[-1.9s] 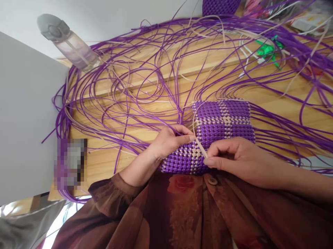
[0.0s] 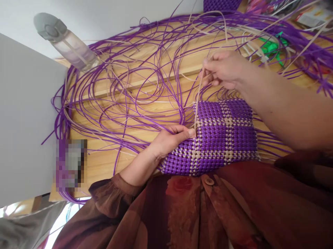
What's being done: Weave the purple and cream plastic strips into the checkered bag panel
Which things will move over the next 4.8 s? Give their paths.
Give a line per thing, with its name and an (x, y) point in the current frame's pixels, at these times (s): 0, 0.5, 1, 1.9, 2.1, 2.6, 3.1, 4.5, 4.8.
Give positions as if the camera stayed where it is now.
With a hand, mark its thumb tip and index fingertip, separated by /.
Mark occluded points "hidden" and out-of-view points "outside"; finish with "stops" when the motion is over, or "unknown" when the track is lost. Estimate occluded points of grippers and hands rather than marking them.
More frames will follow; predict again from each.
purple and cream checkered woven panel: (212, 138) (211, 139) (208, 141) (205, 144) stops
cream plastic strip: (199, 97) (204, 100) (183, 107) (183, 107) (183, 107) (183, 107) (183, 107) hidden hidden
left hand: (200, 132)/(193, 139) (194, 144)/(191, 138) (187, 147)/(179, 147) (189, 145)/(189, 138) (188, 145)/(188, 137) (188, 145)/(188, 136) (192, 147)/(190, 143) (195, 144)/(190, 139) (194, 143)/(191, 139)
right hand: (202, 62)/(201, 74) (210, 65)/(213, 84) (188, 142)/(189, 142) (189, 125)/(186, 122) (192, 129)/(189, 131) (196, 126)/(183, 125) unknown

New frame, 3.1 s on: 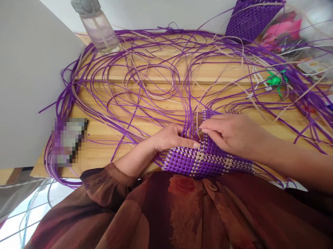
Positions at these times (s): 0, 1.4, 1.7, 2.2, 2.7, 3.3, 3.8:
purple plastic strip: (192, 123) (196, 128) (197, 128) (205, 156) (211, 166) (200, 137) (193, 130)

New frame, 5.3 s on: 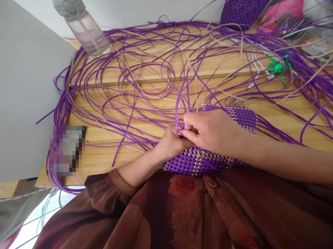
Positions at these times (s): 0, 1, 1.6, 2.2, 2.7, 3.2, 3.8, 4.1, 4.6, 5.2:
purple plastic strip: (177, 114) (187, 109) (220, 110) (223, 104) (230, 106) (231, 106) (232, 102) (231, 103) (235, 106) (243, 108)
left hand: (202, 145)/(198, 138) (204, 141)/(199, 136) (204, 142)/(200, 135) (203, 137)/(198, 134) (204, 141)/(197, 136) (207, 139)/(196, 138) (205, 139)/(197, 139) (204, 140)/(195, 138) (203, 137)/(192, 138) (202, 138)/(193, 134)
right hand: (184, 129)/(190, 131) (187, 121)/(193, 122) (212, 132)/(211, 129) (206, 140)/(205, 140) (204, 139)/(204, 138) (205, 145)/(211, 146) (208, 138)/(210, 141) (207, 137)/(211, 142) (211, 145)/(209, 138) (224, 149)/(223, 149)

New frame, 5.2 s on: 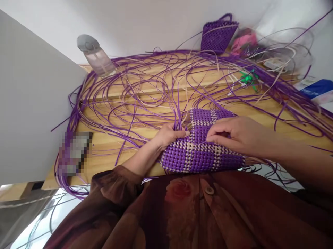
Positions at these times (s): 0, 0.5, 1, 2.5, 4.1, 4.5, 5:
purple and cream checkered woven panel: (204, 142) (201, 141) (202, 140) (201, 139) (200, 142) (200, 141) (199, 147)
purple plastic strip: (217, 107) (211, 101) (212, 102) (212, 101) (183, 125) (180, 125) (178, 123)
right hand: (208, 139)/(210, 142) (201, 132)/(210, 135) (204, 142)/(194, 136) (201, 132)/(204, 134) (190, 129)/(191, 131) (188, 128)/(185, 131) (177, 143)/(183, 144)

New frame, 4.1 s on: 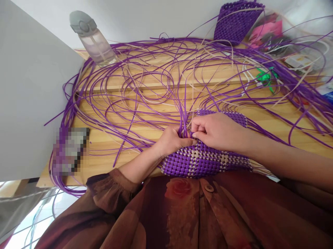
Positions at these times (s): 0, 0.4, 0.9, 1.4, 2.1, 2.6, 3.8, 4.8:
purple and cream checkered woven panel: (207, 148) (206, 148) (206, 155) (206, 163) (204, 150) (208, 147) (208, 148) (206, 146)
purple plastic strip: (188, 127) (185, 127) (184, 127) (176, 129) (175, 130) (182, 118) (133, 42) (124, 110)
left hand: (199, 142)/(191, 140) (198, 143)/(194, 138) (198, 144)/(193, 143) (198, 142)/(197, 136) (198, 141)/(195, 135) (197, 141)/(193, 137) (198, 141)/(191, 137) (201, 143)/(197, 125)
right hand: (196, 133)/(196, 135) (195, 132)/(190, 135) (182, 150)/(188, 151) (176, 139)/(176, 143) (186, 131)/(182, 132) unknown

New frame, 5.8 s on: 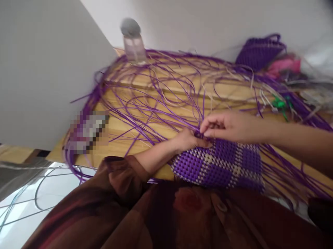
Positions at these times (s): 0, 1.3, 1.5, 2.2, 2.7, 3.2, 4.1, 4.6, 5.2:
purple and cream checkered woven panel: (219, 159) (223, 156) (224, 158) (224, 155) (226, 154) (224, 155) (225, 159) (229, 157) (231, 155)
purple plastic strip: (201, 129) (203, 126) (200, 133) (210, 118) (196, 130) (192, 131) (184, 118) (199, 131) (207, 144)
left hand: (214, 147)/(209, 142) (216, 148)/(207, 145) (214, 148)/(206, 145) (212, 142)/(207, 140) (213, 142)/(206, 142) (216, 141)/(208, 142) (197, 133)/(195, 141) (202, 145)/(197, 145) (208, 147)/(197, 146)
right hand: (208, 136)/(204, 136) (200, 125)/(207, 123) (204, 138)/(209, 140) (200, 130)/(200, 135) (214, 137)/(206, 136) (211, 141)/(208, 144) (211, 143)/(206, 142) (213, 142)/(210, 142) (217, 142)/(213, 142)

